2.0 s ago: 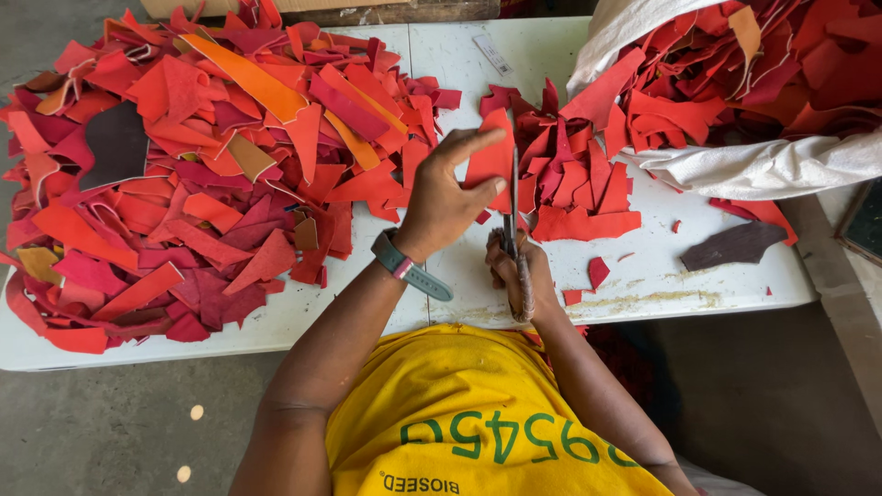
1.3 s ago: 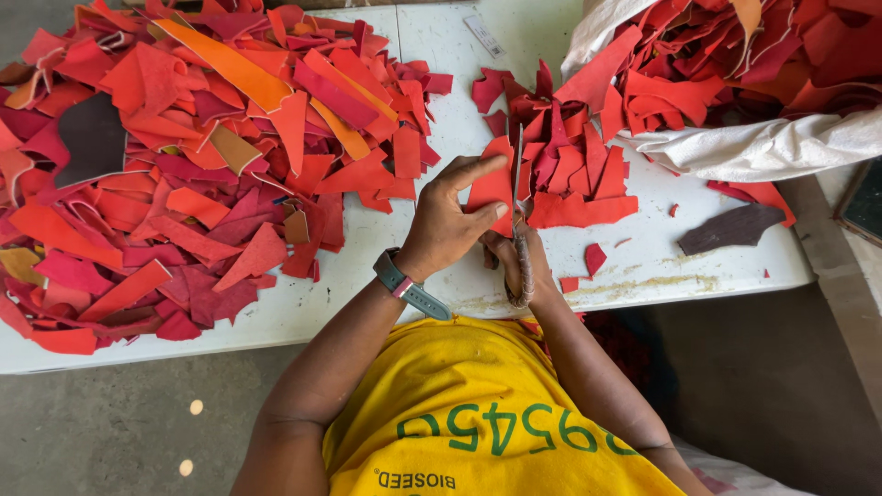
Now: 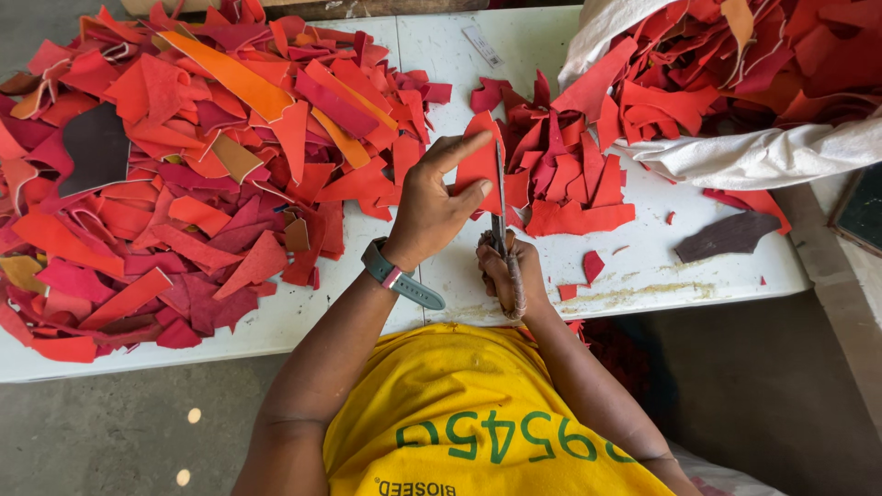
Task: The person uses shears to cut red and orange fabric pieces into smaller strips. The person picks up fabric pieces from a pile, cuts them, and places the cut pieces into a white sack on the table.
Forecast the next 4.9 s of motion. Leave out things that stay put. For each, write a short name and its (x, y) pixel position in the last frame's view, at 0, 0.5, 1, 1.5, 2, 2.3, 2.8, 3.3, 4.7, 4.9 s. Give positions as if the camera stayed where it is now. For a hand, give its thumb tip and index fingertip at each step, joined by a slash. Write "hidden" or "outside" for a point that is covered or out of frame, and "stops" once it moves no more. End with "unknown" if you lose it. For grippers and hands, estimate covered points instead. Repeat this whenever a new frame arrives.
large metal shears: (502, 237) (512, 238) (540, 220) (637, 227) (622, 227) (568, 245) (503, 238) (507, 231) (686, 218) (688, 217)
tapered red fabric piece: (481, 163) (490, 199) (424, 145) (321, 88) stops
small red fabric offcut: (515, 190) (519, 189) (500, 186) (473, 198) (447, 209) (466, 193) (476, 150) (485, 173) hidden hidden
left hand: (486, 187)/(489, 132) (495, 217)/(500, 164) (444, 152)/(429, 98) (513, 200)/(535, 186) (438, 218)/(439, 203) (458, 208)/(453, 167) (480, 173)/(477, 134) (491, 192)/(492, 153) (497, 204)/(500, 174) (492, 231)/(500, 210)
right hand: (483, 252)/(483, 261) (489, 251)/(487, 256) (519, 240)/(516, 250) (612, 236)/(604, 254) (593, 233)/(585, 251) (541, 256)/(537, 267) (486, 261)/(484, 249) (485, 244)/(484, 251) (661, 222)/(650, 236) (662, 219)/(651, 233)

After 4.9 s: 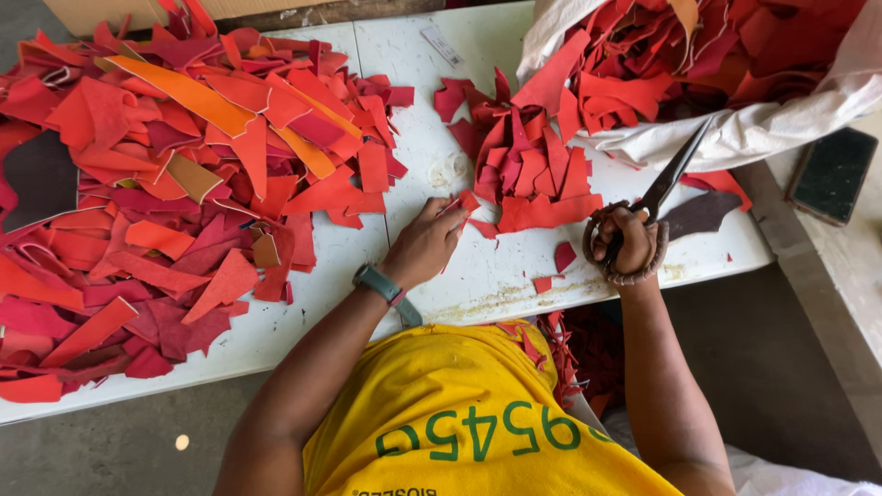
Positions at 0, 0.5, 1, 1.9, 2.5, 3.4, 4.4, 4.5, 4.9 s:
large metal shears: (648, 207) (656, 205) (650, 215) (491, 245) (454, 248) (460, 247) (472, 245) (470, 245) (483, 234)
long jagged red fabric strip: (549, 212) (549, 212) (533, 204) (408, 139) (390, 120) (419, 147) (438, 172) (436, 167) (458, 193)
bunch of tiny red trimmings: (467, 214) (533, 288) (513, 281) hidden hidden hidden hidden hidden hidden
left hand: (461, 234)/(467, 212) (545, 268)/(541, 247) (511, 199)/(517, 190) (422, 181)/(406, 116) (418, 168)/(395, 93) (433, 197)/(429, 126) (442, 188)/(441, 136) (440, 177)/(438, 124) (459, 204)/(460, 151)
right hand: (624, 211)/(614, 225) (634, 210)/(622, 225) (624, 217)/(613, 228) (474, 272)/(469, 273) (436, 265)/(438, 267) (440, 263)/(441, 260) (448, 255)/(450, 271) (446, 258)/(452, 272) (455, 247)/(458, 261)

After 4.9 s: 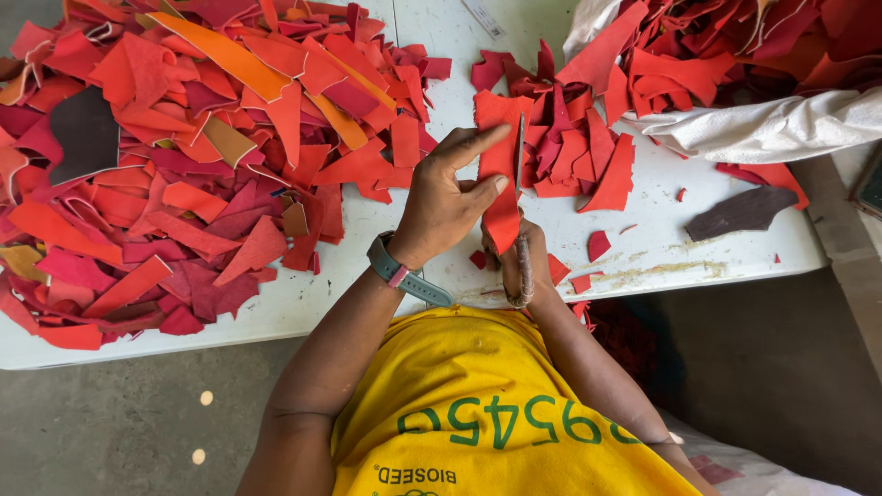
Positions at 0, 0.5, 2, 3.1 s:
large metal shears: (520, 214) (516, 214) (705, 203) (735, 211)
long jagged red fabric strip: (500, 168) (498, 185) (292, 57) (292, 57)
curved red fabric strip: (613, 178) (613, 178) (613, 178) (626, 158)
left hand: (501, 179)/(506, 122) (502, 205)/(508, 139) (519, 188)/(506, 155) (619, 215)/(629, 210)
right hand: (489, 225)/(491, 241) (494, 220)/(488, 232) (674, 207)/(663, 222) (697, 216)/(687, 232)

